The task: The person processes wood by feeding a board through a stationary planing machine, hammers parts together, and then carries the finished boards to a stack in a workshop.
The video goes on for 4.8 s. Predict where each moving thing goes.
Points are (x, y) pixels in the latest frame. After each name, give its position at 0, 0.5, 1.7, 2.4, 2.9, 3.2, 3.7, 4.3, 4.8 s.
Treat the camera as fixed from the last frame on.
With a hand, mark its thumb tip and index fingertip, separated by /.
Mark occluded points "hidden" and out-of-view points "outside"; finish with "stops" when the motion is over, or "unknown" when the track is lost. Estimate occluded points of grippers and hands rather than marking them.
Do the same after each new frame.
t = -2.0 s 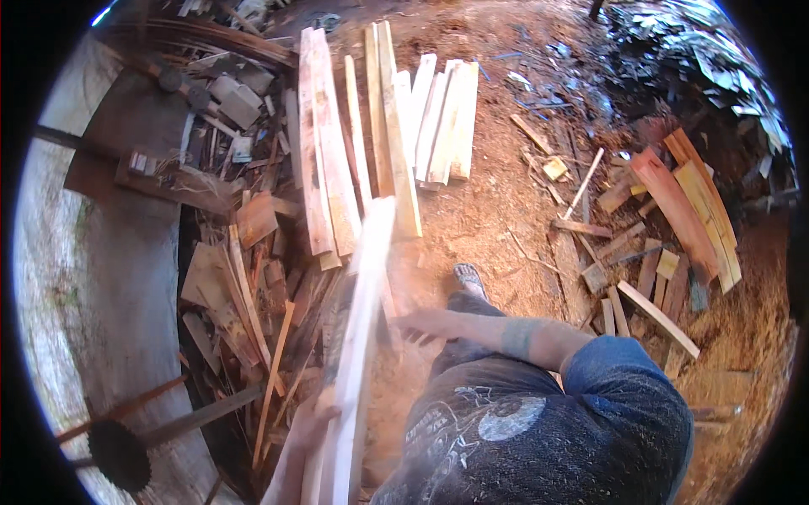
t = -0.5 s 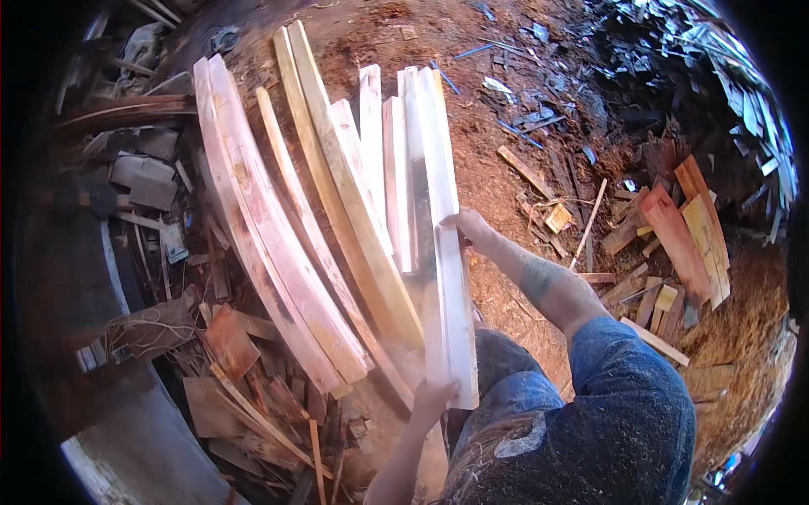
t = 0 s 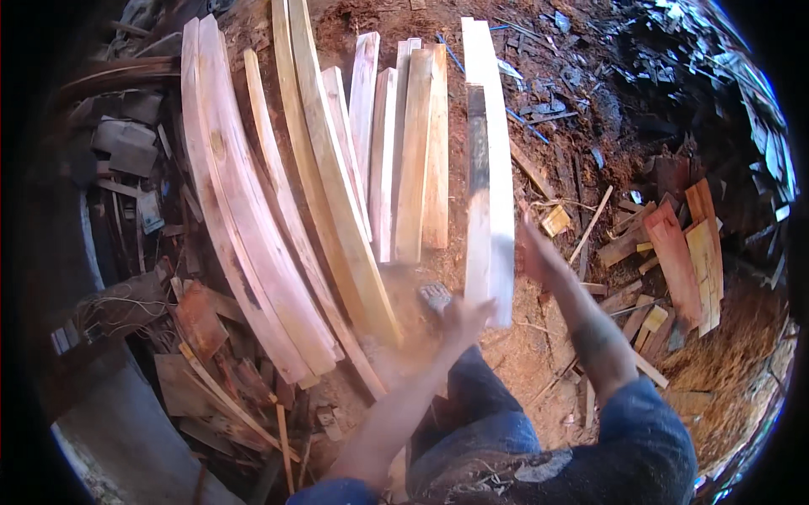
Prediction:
pale boards with a dark patch: (488, 174) (499, 167) (490, 153) stops
yellowish wooden board with a knot: (413, 154) (413, 154) (504, 300) (337, 355) (440, 485) outside outside outside (439, 474)
left hand: (496, 300)/(484, 298) (390, 368)/(391, 368) (458, 254)/(476, 256) (304, 448)/(306, 424) outside outside outside outside outside
right hand: (519, 212)/(501, 216) (519, 235)/(533, 240) (570, 412)/(597, 407) (553, 365)/(540, 353) (425, 503)/outside outside outside outside (360, 502)/(354, 490)

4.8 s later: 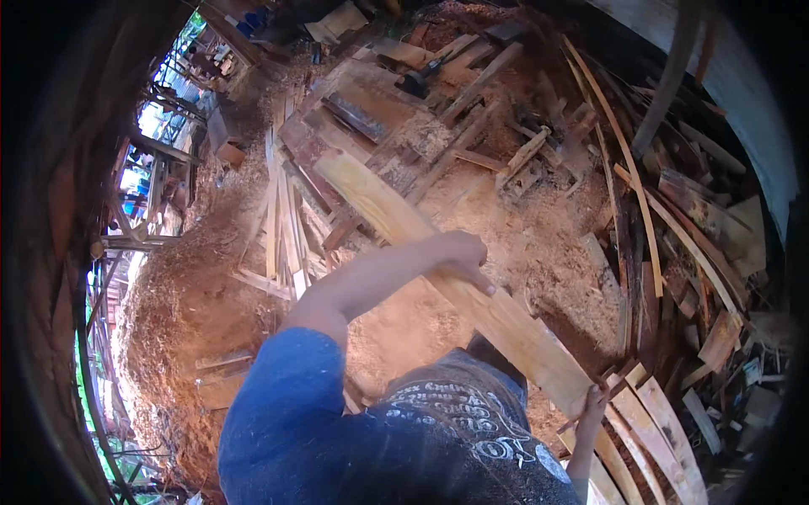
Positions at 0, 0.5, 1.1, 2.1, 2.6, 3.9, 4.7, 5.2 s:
yellowish wooden board with a knot: (461, 280) (425, 206) (422, 197) (431, 210) (427, 204) (410, 191) (392, 172) (377, 163)
left hand: (490, 292)/(468, 268) (458, 217)/(446, 214) (385, 162)/(391, 164) (381, 161)/(384, 165) (381, 162)/(380, 167) (370, 158)/(364, 157) (353, 145)/(348, 143) (340, 141)/(336, 135)
right hand: (597, 385)/(601, 377) (555, 307)/(538, 314) (546, 307)/(532, 307) (537, 302)/(526, 301) (536, 295)/(526, 294) (505, 261)/(495, 261) (478, 231)/(467, 234) (456, 204)/(446, 206)

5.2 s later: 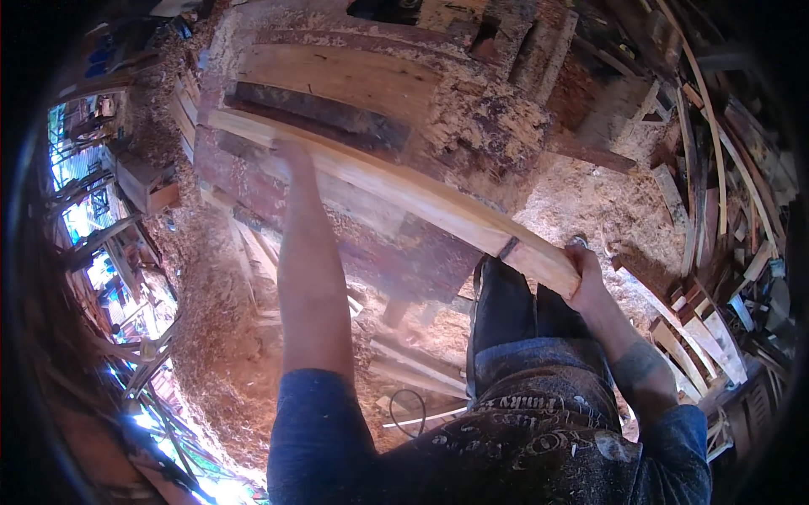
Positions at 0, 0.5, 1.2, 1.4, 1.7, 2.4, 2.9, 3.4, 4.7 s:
yellowish wooden board with a knot: (392, 183) (377, 173) (347, 162) (324, 151) (301, 142) (263, 129) (233, 125) (215, 123) (201, 111)
left hand: (289, 148)/(276, 141) (284, 142)/(274, 137) (258, 132)/(262, 129) (325, 155)/(314, 159) (317, 151)/(306, 164) (282, 139)/(273, 139) (244, 136)/(249, 138) (332, 216)/(313, 220) (340, 216)/(323, 215)
right hand: (571, 246)/(554, 248) (521, 252)/(539, 219) (468, 241)/(465, 208) (449, 231)/(445, 195) (421, 215)/(415, 174) (351, 170)/(342, 138) (303, 158)/(294, 126) (273, 143)/(272, 109) (213, 106)/(207, 94)

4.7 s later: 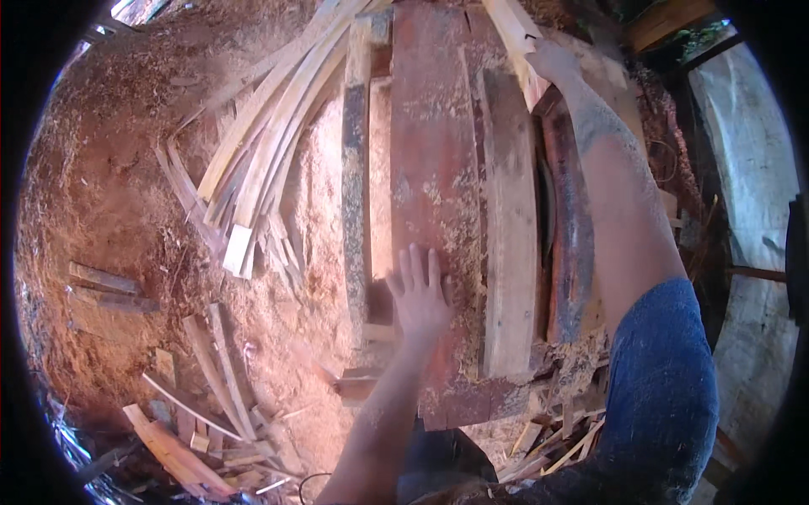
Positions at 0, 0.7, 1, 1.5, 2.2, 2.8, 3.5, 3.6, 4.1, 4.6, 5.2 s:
yellowish wooden board with a knot: (516, 32) outside outside hidden outside (513, 490) (498, 444) (510, 439) (521, 416) (536, 369) (560, 292)
left hand: (448, 280)/(431, 251) (432, 288)/(427, 273) (450, 412)/(486, 387) unknown
right hand: (529, 54)/(537, 41) outside outside outside outside outside outside outside (514, 500)/(506, 495) (525, 470)/(515, 469) (512, 431)/(550, 404)

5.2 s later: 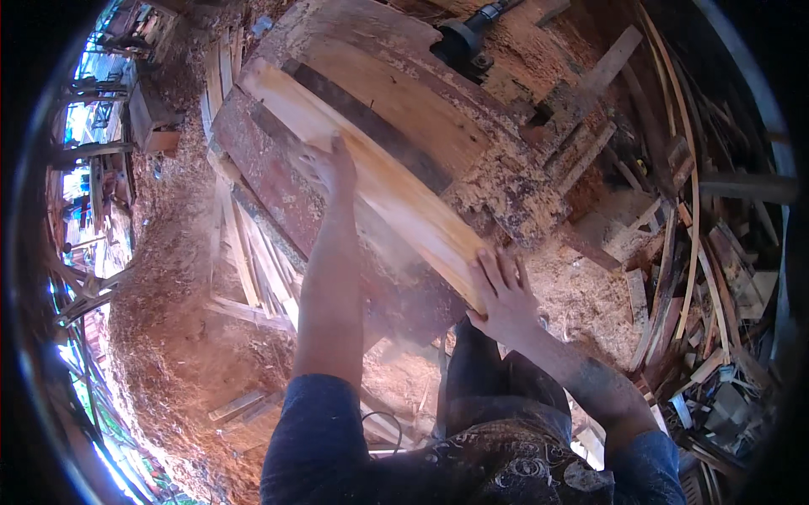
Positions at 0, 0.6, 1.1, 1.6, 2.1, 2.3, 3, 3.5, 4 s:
yellowish wooden board with a knot: (379, 177) (310, 131) (268, 103) (260, 86) (196, 127) (146, 159) (387, 251) (457, 399) (515, 489)
left hand: (337, 133)/(301, 148) (274, 105)/(255, 107) (326, 229)/(305, 225) (328, 228)/(308, 224) (330, 225)/(309, 222) (324, 219)/(308, 215) (302, 217)/(313, 207) (400, 360)/(408, 342) (429, 433)/(429, 403)
right hand: (474, 312)/(479, 263) (371, 214)/(364, 163) (316, 146)/(311, 105) (278, 104)/(279, 70) (196, 127)/(201, 119) (149, 165)/(161, 147) (554, 345)/(539, 327) (577, 484)/(603, 459) outside

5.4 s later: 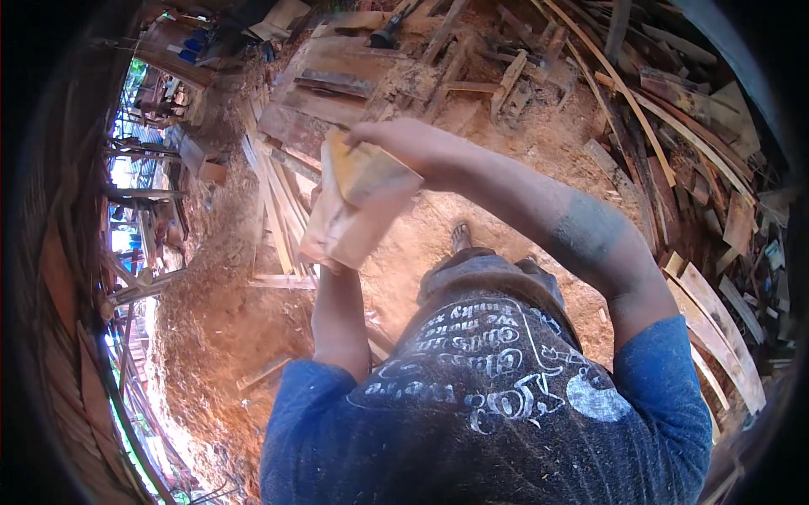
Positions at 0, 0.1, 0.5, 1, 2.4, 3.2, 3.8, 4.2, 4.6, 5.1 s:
yellowish wooden board with a knot: (356, 196) (343, 190) (345, 169) (347, 177) (387, 198) (410, 196) (498, 311) (513, 399) (528, 417) (562, 480)
left hand: (353, 159)/(365, 156) (349, 148)/(363, 144) (316, 173)/(328, 164) (308, 188)/(320, 182) (383, 168)/(388, 169) (387, 178)/(404, 170) (490, 257)/(499, 263) (549, 347)/(546, 348) (566, 397)/(560, 393) (604, 470)/(601, 466)
right hand: (349, 140)/(348, 155) (332, 130)/(333, 145) (339, 133)/(328, 137) (340, 161)/(334, 151) (455, 179)/(459, 185) (520, 290)/(534, 252) (513, 429)/(534, 424) (479, 458)/(474, 453) (458, 454)/(433, 448) (504, 477)/(491, 461)

